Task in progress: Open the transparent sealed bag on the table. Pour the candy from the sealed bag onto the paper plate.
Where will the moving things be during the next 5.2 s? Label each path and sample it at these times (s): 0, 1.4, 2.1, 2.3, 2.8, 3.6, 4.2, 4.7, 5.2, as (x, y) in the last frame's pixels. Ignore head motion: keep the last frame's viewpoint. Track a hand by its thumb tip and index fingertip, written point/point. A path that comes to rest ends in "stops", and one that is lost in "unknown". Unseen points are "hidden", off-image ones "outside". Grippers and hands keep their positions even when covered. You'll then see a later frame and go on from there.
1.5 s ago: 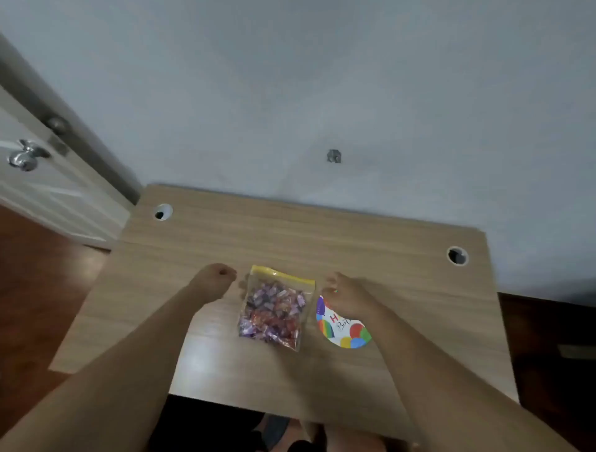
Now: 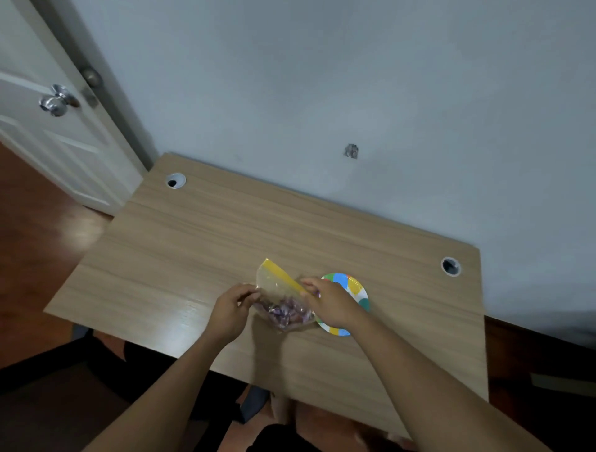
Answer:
clear zip bag with yellow seal: (282, 297) (287, 329) (291, 332) (291, 335) (292, 325) (302, 327) (336, 318) (349, 333) (347, 343)
pile of wrapped candies: (287, 312) hidden hidden hidden hidden (306, 322) (338, 344) (349, 354) (346, 361)
left hand: (256, 297)/(260, 294) (277, 315)/(285, 318) (291, 325)/(292, 320) (293, 327)/(292, 319) (285, 320)/(288, 317) (240, 324)/(251, 321) (328, 324)/(335, 322) (348, 322)/(350, 326) (346, 332)/(347, 332)
right hand: (305, 293)/(300, 286) (290, 319)/(287, 333) (291, 319)/(296, 331) (288, 316)/(296, 331) (292, 316)/(298, 328) (322, 306)/(332, 312) (378, 265)/(353, 295) (368, 320)/(354, 320) (355, 338)/(351, 344)

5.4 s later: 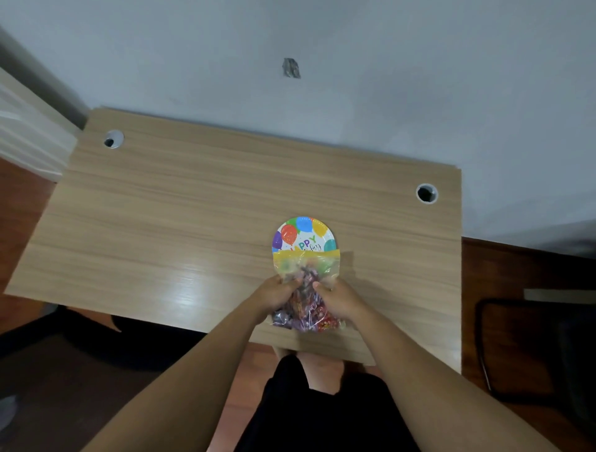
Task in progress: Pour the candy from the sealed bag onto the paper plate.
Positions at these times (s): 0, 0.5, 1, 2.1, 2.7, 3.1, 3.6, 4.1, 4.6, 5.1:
pile of wrapped candies: (305, 304) (304, 301) (304, 297) (305, 283) (307, 277) (306, 274) (306, 269) (305, 265) (305, 258) (304, 253)
left hand: (303, 278)/(304, 281) (299, 277)/(300, 285) (297, 280)/(299, 294) (300, 281)/(296, 297) (302, 277)/(303, 278) (300, 278)/(300, 278) (304, 295)/(304, 294) (306, 294)/(302, 290) (305, 292)/(301, 287) (302, 299)/(299, 298)
right hand: (314, 283)/(311, 289) (311, 282)/(312, 278) (312, 283)/(311, 293) (318, 283)/(321, 296) (316, 281)/(315, 285) (317, 279)/(315, 284) (318, 289)/(317, 290) (314, 295)/(324, 297) (313, 291)/(316, 287) (315, 288)/(317, 290)

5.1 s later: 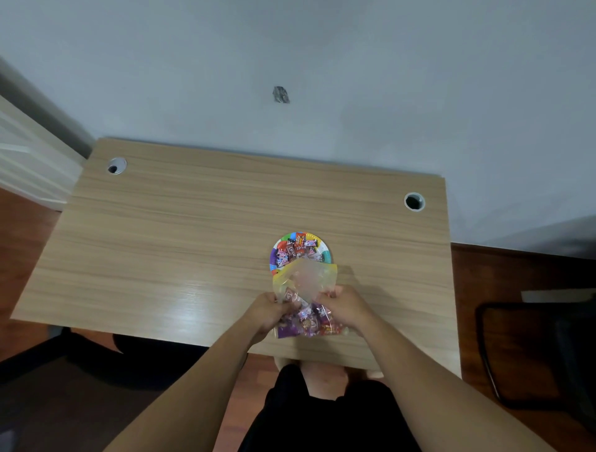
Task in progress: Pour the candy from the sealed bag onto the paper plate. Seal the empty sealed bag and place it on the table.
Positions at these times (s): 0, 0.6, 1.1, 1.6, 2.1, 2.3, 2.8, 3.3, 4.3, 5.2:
clear zip bag with yellow seal: (306, 296) (308, 297) (308, 296) (301, 287) (290, 259) (283, 257) (278, 258) (270, 252) (251, 252) (237, 242)
left hand: (301, 307)/(298, 307) (291, 304)/(301, 305) (293, 299)/(301, 300) (276, 273)/(284, 283) (252, 262)/(253, 270) (242, 256)/(242, 261) (218, 246)/(225, 246) (219, 239)/(224, 235) (228, 239)/(227, 240) (189, 220)/(193, 223)
right hand: (314, 295)/(315, 298) (318, 292)/(319, 296) (319, 290)/(319, 300) (314, 279)/(318, 300) (308, 264)/(311, 266) (300, 262)/(301, 263) (297, 264)/(294, 267) (290, 270)/(292, 270) (228, 243)/(251, 251) (229, 247)/(251, 253)

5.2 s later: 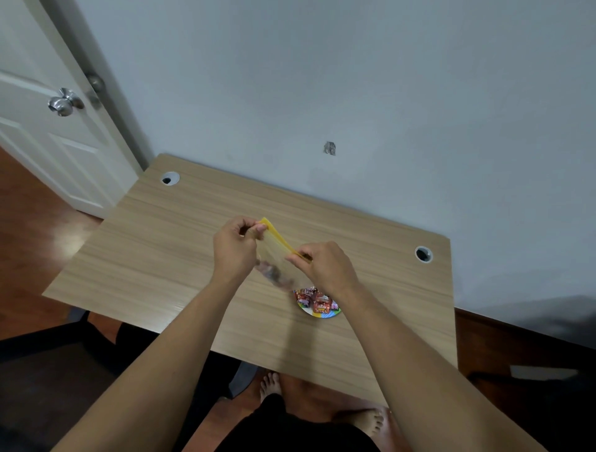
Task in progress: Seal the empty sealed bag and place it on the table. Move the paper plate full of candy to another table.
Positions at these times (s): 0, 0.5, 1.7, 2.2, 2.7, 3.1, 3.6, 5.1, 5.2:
clear zip bag with yellow seal: (279, 256) (266, 251) (252, 282) (262, 265) stops
colorful birthday paper plate: (320, 294) (320, 294) (320, 294) (320, 294) (320, 294) (320, 292) (322, 294) outside outside
pile of wrapped candies: (318, 298) (318, 298) (318, 298) (318, 298) (318, 298) (319, 291) (321, 293) outside outside
left hand: (258, 227)/(261, 229) (233, 221)/(235, 226) (214, 253)/(218, 254) (248, 263)/(251, 259) (292, 289)/(290, 285) (305, 295)/(295, 297) (303, 290)/(302, 294) outside outside
right hand: (287, 254)/(301, 264) (289, 264)/(311, 276) (288, 281)/(290, 290) (340, 277)/(337, 285) (356, 294)/(355, 298) (349, 294)/(348, 294) (350, 299)/(350, 298) outside outside

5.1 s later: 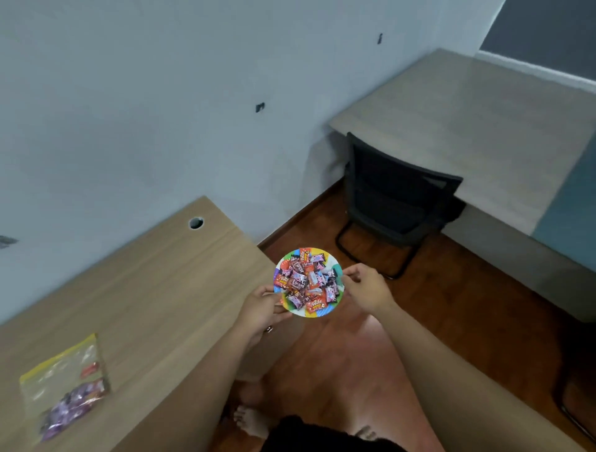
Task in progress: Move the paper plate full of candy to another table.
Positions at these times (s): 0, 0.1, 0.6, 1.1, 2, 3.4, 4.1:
colorful birthday paper plate: (309, 282) (338, 283) (472, 290) (568, 268) outside outside outside
pile of wrapped candies: (307, 281) (339, 283) (490, 291) (589, 263) outside outside outside
left hand: (282, 295)/(283, 294) (309, 294)/(311, 294) (434, 287)/(436, 286) (528, 255)/(528, 258) outside/(594, 211) outside outside
right hand: (342, 276)/(343, 277) (372, 278)/(373, 279) (516, 301)/(513, 302) outside outside outside outside

